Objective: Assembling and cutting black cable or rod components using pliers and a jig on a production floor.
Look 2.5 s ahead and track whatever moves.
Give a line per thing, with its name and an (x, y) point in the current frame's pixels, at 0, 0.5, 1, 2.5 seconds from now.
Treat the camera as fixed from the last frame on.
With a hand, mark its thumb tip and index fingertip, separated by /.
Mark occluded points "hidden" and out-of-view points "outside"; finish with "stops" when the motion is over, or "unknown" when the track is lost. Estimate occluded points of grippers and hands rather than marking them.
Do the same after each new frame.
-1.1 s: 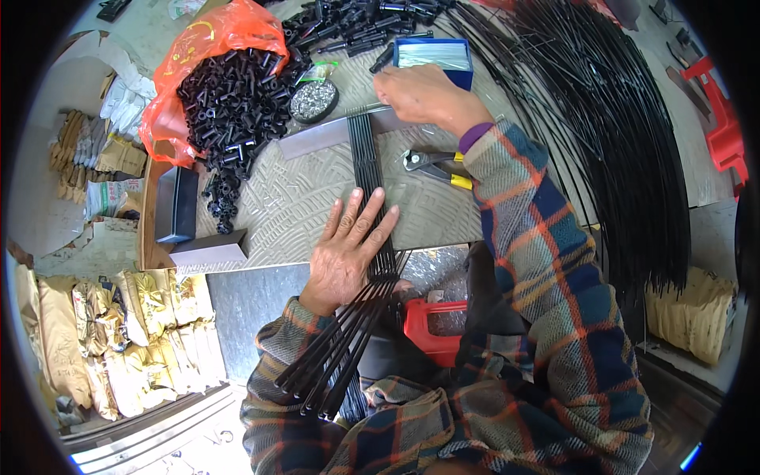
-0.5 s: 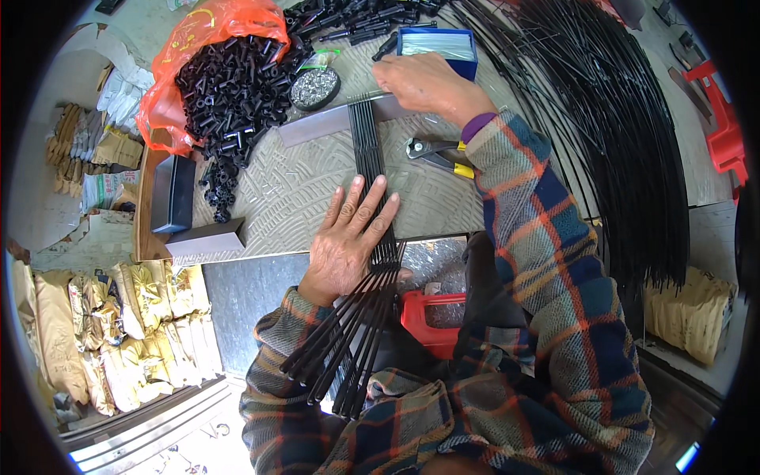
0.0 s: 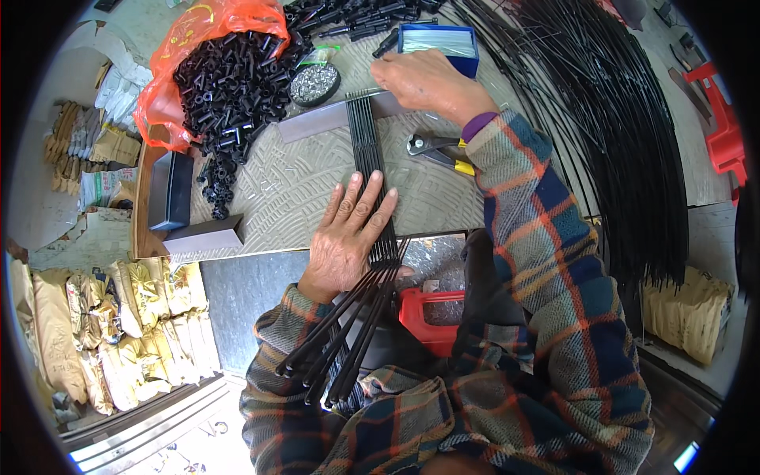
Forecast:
right hand: (393, 78)/(392, 76) (388, 77)/(388, 76) (386, 77)/(389, 76) (384, 83)/(377, 81)

